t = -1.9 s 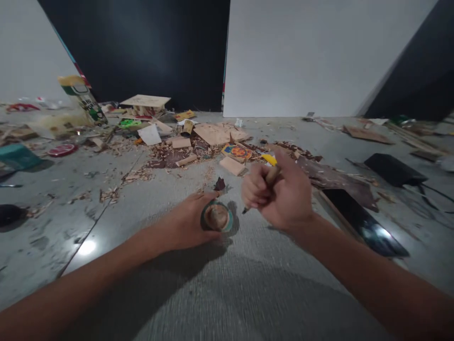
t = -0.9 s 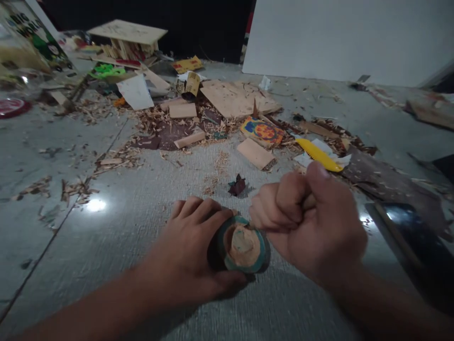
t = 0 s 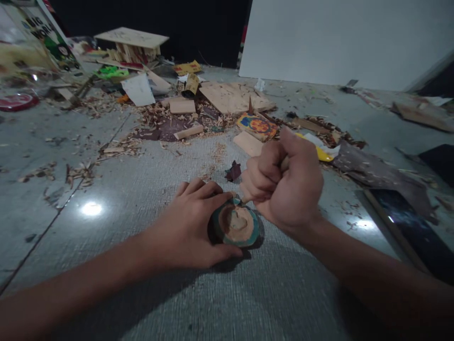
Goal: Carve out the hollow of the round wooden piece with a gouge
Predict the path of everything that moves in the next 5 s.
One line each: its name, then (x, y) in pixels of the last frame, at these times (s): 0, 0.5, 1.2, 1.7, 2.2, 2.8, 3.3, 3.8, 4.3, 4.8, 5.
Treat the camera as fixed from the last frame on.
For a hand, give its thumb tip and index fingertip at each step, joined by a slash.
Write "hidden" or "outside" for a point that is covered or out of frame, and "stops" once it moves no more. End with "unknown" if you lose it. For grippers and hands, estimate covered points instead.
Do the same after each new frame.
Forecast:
wooden-handled gouge: (268, 179) (260, 176) (400, 16) (257, 169) (250, 174) (250, 194) (245, 169) (256, 179) (254, 184) (253, 173) (251, 174)
left hand: (246, 258)/(233, 210) (246, 260)/(234, 208) (246, 265)/(230, 205) (248, 265)/(227, 210) (246, 263)/(230, 204) (243, 259)/(231, 207) (245, 261)/(231, 207) (246, 263)/(232, 206) (246, 264)/(230, 210) (247, 263)/(232, 208) (246, 268)/(231, 208)
right hand: (271, 116)/(286, 183) (268, 128)/(276, 162) outside (251, 126)/(277, 173) (245, 125)/(270, 168) (234, 152)/(273, 187) (240, 118)/(260, 155) (242, 128)/(274, 177) (242, 141)/(279, 184) (252, 122)/(271, 162) (253, 123)/(268, 160)

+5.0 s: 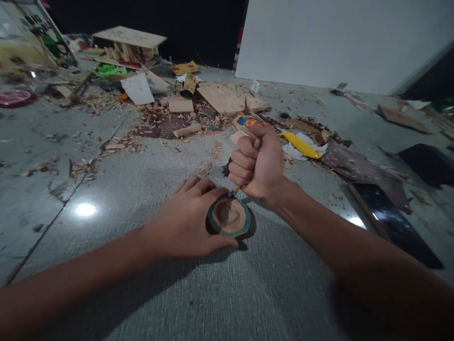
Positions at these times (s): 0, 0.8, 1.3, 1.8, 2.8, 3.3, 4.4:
wooden-handled gouge: (246, 168) (248, 175) (250, 175) (253, 174) (255, 176) (242, 171) (255, 181)
left hand: (242, 251)/(228, 200) (241, 253)/(227, 202) (242, 252)/(227, 199) (241, 255)/(226, 198) (239, 252)/(228, 200) (239, 252)/(229, 199) (232, 245)/(225, 209)
right hand: (248, 121)/(261, 155) (242, 122)/(265, 175) (259, 142)/(271, 162) (264, 136)/(273, 164) (261, 136)/(277, 171) (240, 132)/(257, 164) (251, 145)/(277, 185)

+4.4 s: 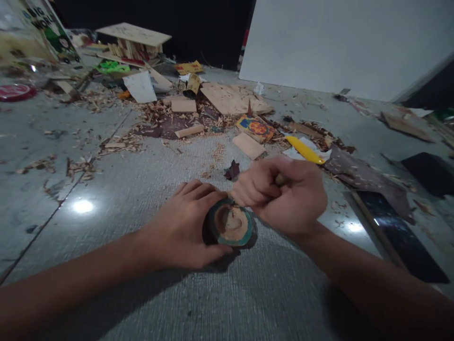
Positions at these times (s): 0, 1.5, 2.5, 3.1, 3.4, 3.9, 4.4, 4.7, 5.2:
round wooden piece with teal rim: (231, 224) (230, 221) (231, 227) (231, 227) (231, 232) (231, 229) (231, 228) (231, 234) (232, 233)
wooden-handled gouge: (262, 189) (252, 184) (259, 179) (254, 179) (247, 179) (259, 178) (260, 182) (253, 185) (261, 190)
left hand: (232, 252)/(226, 214) (228, 246)/(226, 200) (227, 251)/(231, 176) (231, 252)/(232, 179) (230, 256)/(232, 181) (229, 255)/(232, 183) (231, 256)/(231, 182) (230, 267)/(233, 185) (230, 260)/(234, 188)
right hand: (260, 152)/(284, 195) (247, 141)/(269, 181) (266, 129)/(285, 167) (255, 128)/(272, 167) (247, 132)/(262, 160) (265, 133)/(282, 166) (270, 134)/(282, 174) (260, 147)/(272, 173) (272, 143)/(286, 183)

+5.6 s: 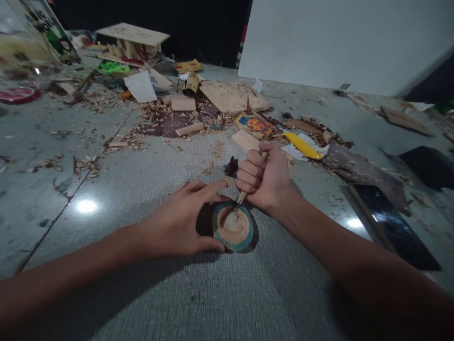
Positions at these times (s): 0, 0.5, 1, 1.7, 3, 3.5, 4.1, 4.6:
left hand: (229, 253)/(236, 191) (223, 246)/(234, 197) (220, 243)/(233, 199) (222, 244)/(233, 199) (226, 254)/(230, 199) (222, 246)/(233, 196) (223, 256)/(233, 198) (218, 258)/(236, 198)
right hand: (256, 147)/(268, 167) (257, 141)/(279, 181) (237, 148)/(270, 187) (248, 132)/(262, 165) (253, 140)/(263, 164) (264, 134)/(276, 164) (251, 133)/(265, 167) (252, 153)/(265, 171)

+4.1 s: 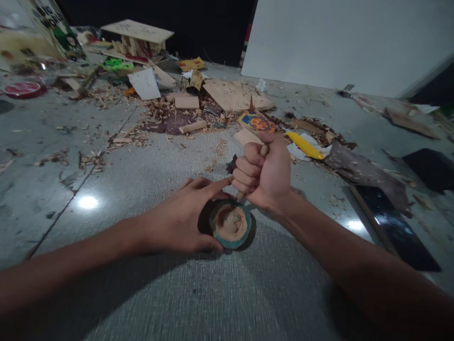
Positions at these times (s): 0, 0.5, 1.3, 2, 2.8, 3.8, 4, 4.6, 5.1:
left hand: (225, 251)/(236, 195) (220, 253)/(238, 195) (224, 251)/(239, 194) (220, 250)/(241, 189) (224, 247)/(228, 201) (224, 248)/(234, 178) (222, 248)/(237, 189) (230, 249)/(234, 181) (232, 251)/(234, 179)
right hand: (255, 130)/(268, 165) (255, 151)/(268, 169) (258, 136)/(269, 165) (268, 134)/(281, 166) (245, 128)/(261, 169) (249, 146)/(261, 164) (259, 140)/(270, 159) (260, 131)/(279, 177) (252, 128)/(267, 163)

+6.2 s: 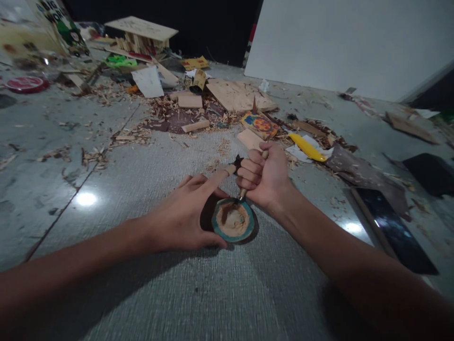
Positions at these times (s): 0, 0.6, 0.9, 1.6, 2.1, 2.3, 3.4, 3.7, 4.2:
wooden-handled gouge: (252, 178) (265, 174) (256, 181) (253, 176) (259, 178) (258, 175) (258, 173) (259, 176) (253, 172)
left hand: (232, 249)/(234, 170) (226, 240)/(241, 177) (226, 240)/(240, 184) (227, 238)/(235, 167) (227, 238)/(237, 164) (228, 238)/(237, 165) (230, 234)/(237, 168) (226, 234)/(239, 168) (227, 238)/(243, 181)
right hand: (257, 144)/(269, 164) (274, 129)/(285, 166) (254, 137)/(272, 178) (262, 143)/(272, 162) (265, 132)/(280, 174) (267, 131)/(277, 167) (267, 135)/(279, 158) (262, 125)/(280, 172) (258, 130)/(270, 161)

